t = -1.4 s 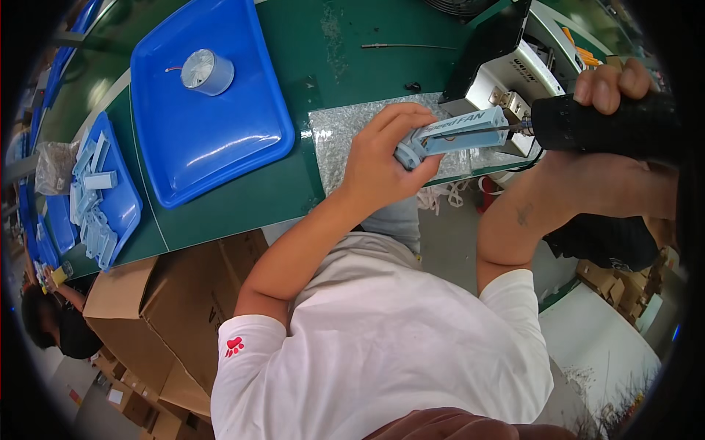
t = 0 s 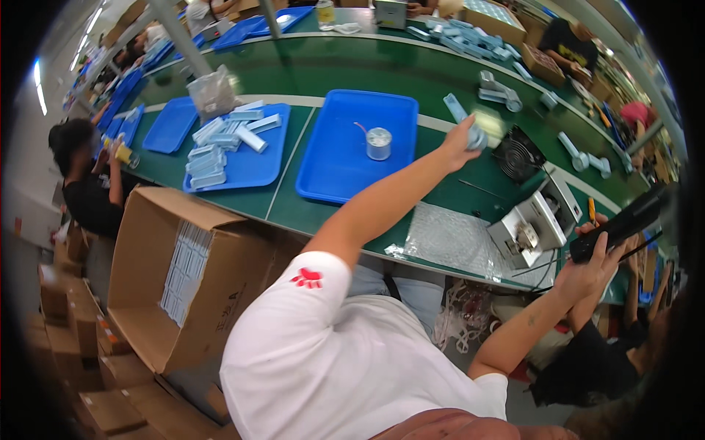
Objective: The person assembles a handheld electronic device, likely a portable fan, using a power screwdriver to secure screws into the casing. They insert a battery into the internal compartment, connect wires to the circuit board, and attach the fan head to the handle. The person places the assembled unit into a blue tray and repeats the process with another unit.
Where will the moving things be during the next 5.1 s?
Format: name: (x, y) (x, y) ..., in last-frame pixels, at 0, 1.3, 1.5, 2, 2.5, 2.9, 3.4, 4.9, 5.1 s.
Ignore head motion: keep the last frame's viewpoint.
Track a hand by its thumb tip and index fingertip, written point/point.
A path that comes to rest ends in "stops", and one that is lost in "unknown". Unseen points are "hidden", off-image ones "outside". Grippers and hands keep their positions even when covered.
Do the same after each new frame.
light blue handheld fan assembly: (465, 121) (462, 74) (462, 74) (462, 74) hidden hidden hidden hidden hidden
black power screwdriver: (619, 225) (615, 202) stops
round light blue fan head: (378, 144) (378, 144) (385, 144) (392, 192) (410, 218) (412, 219) (424, 221) (435, 240) (436, 240)
light blue fan handle shell: (251, 137) (435, 202) (460, 223) (444, 204) (480, 192) (470, 199) (469, 213) (456, 247) (458, 247)
left hand: (471, 115)/(474, 123) (394, 171)/(388, 149) (395, 143)/(376, 126) (383, 173)/(396, 173) (427, 218)/(426, 210) (427, 223)/(427, 211) (437, 245)/(435, 194) (443, 253)/(454, 220) (448, 247)/(451, 219)
right hand: (605, 236)/(616, 219) (423, 202)/(416, 177) (438, 221)/(447, 210) (451, 195)/(449, 174) (502, 184)/(496, 154) (485, 191)/(491, 163) (481, 204)/(488, 176) (446, 244)/(452, 222) (439, 244)/(450, 224)

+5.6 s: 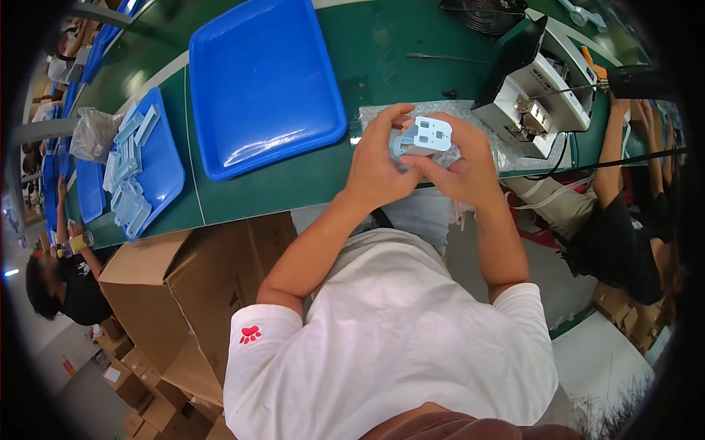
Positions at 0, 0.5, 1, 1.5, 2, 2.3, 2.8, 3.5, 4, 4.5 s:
black power screwdriver: (641, 81) (641, 81) (645, 116) (617, 153) (585, 94) (589, 112) (634, 117) (620, 97) (608, 114) (588, 109)
round light blue fan head: (401, 150) (405, 152) (409, 148) (419, 153) (422, 155) (422, 158) (415, 151) (413, 151) (422, 156) (422, 156)
light blue fan handle shell: (425, 136) (424, 128) (441, 123) (458, 129) (467, 138) (467, 144) (449, 121) (444, 123) (462, 132) (467, 136)
left hand: (424, 159)/(407, 111) (426, 158)/(413, 128) (434, 149)/(423, 127) (440, 153)/(435, 131) (443, 160)/(439, 137) (444, 162)/(441, 139) (438, 151)/(428, 128) (435, 151)/(429, 129) (441, 155)/(437, 134) (444, 158)/(440, 137)
right hand: (410, 164)/(411, 128) (612, 81)/(654, 102) unknown

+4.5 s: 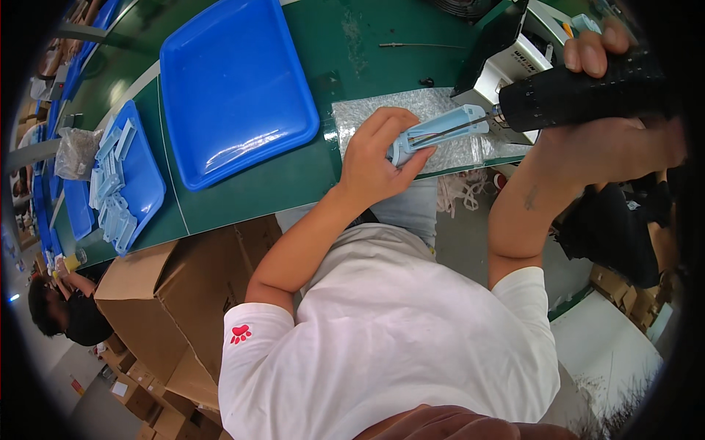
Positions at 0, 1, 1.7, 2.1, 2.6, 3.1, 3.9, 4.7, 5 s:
black power screwdriver: (578, 93) (623, 91) (596, 111) (590, 111) (597, 139) (653, 102) hidden hidden hidden
round light blue fan head: (400, 150) (368, 146) (395, 152) (404, 154) (405, 153) outside outside stops
light blue fan handle shell: (447, 126) (403, 116) (441, 133) (451, 138) (452, 137) outside outside stops
left hand: (425, 150)/(420, 128) (417, 147)/(409, 125) (425, 151)/(421, 131) (428, 153)/(422, 131) (427, 155)/(422, 130) outside (446, 240)/(453, 233) (465, 225)/(474, 214) (467, 226)/(476, 216)

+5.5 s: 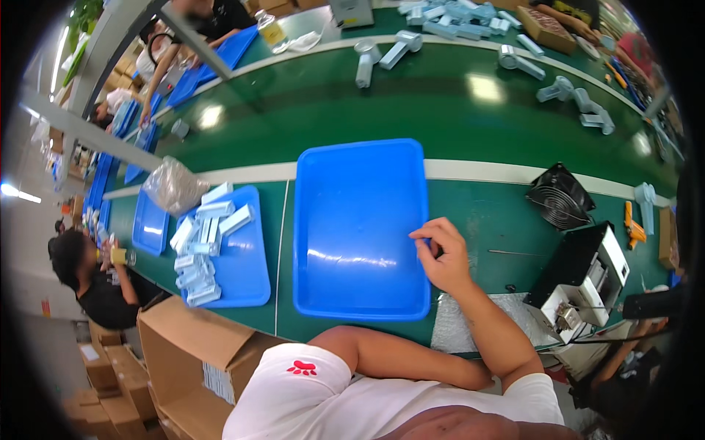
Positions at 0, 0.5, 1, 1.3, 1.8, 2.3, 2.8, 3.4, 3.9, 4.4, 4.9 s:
light blue fan with circuit board: hidden (312, 112) (312, 112) (312, 112) (329, 105) (462, 210) (457, 242) (446, 223) (461, 207) (455, 210) (453, 219)
left hand: (492, 385)/(499, 378) (493, 385)/(494, 380) (490, 388)/(497, 382) (482, 360)/(502, 345) (336, 125)/(315, 97) (420, 231)/(436, 224) (403, 323)/(399, 286) (445, 262)/(413, 209) (419, 200)/(419, 177) (424, 217)/(404, 177) (435, 237)/(394, 183)
right hand: (420, 243)/(414, 237) (418, 240)/(414, 236) (421, 238)/(415, 233) (421, 237)/(415, 232) (415, 241)/(411, 234) (458, 210)/(448, 177) (449, 249)/(450, 211) (440, 213)/(440, 196) (488, 190)/(464, 174) (472, 206)/(456, 179) (472, 221)/(456, 181)

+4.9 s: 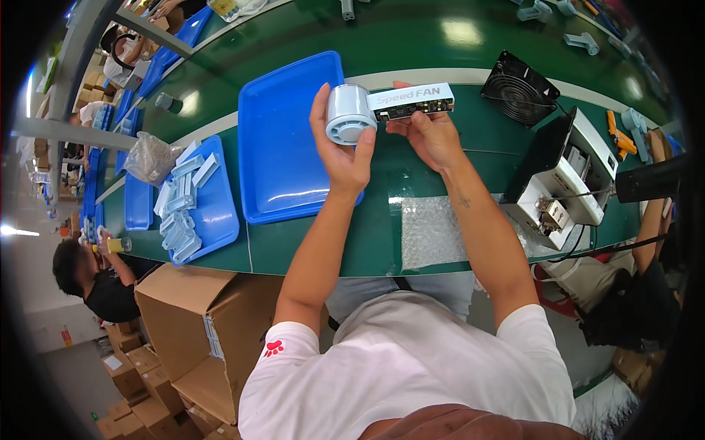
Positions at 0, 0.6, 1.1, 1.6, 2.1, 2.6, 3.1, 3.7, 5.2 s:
light blue fan with circuit board: (384, 107) (344, 61) (309, 64) (251, 72) (254, 89) (260, 91) (294, 50) (296, 58) (298, 100)
left hand: (372, 129)/(325, 89) (302, 41)/(307, 10) (269, 37)/(270, 4) (251, 75)/(172, 48) (216, 150)/(189, 33) (200, 158)/(196, 30) (222, 76)/(210, 21) (210, 78)/(219, 20) (334, 133)/(206, 124)
right hand: (413, 112)/(396, 83) (348, 94)/(352, 32) (331, 101)/(323, 32) (354, 132)/(360, 27) (365, 112)/(363, 24) (366, 113)/outside (383, 95)/outside (382, 101)/outside (409, 117)/(438, 76)

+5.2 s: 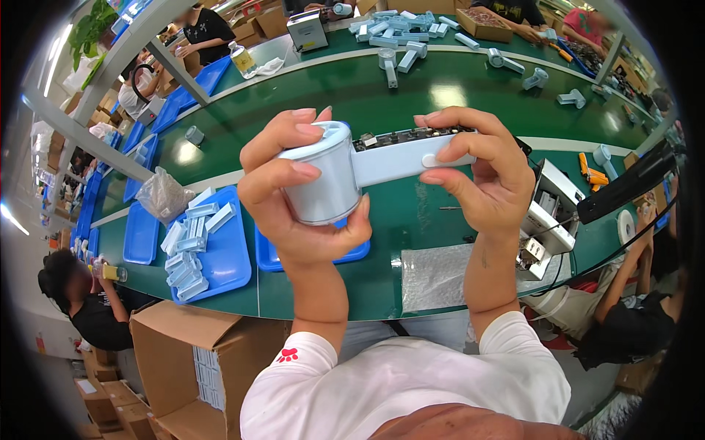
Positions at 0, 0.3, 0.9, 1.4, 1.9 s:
light blue fan with circuit board: (372, 163) (370, 168) (374, 172) (372, 171) (445, 206)
right hand: (421, 178)/(441, 152) (413, 185)/(432, 155) (424, 191)/(432, 172) (419, 190)/(430, 166) (462, 242)/(505, 188)

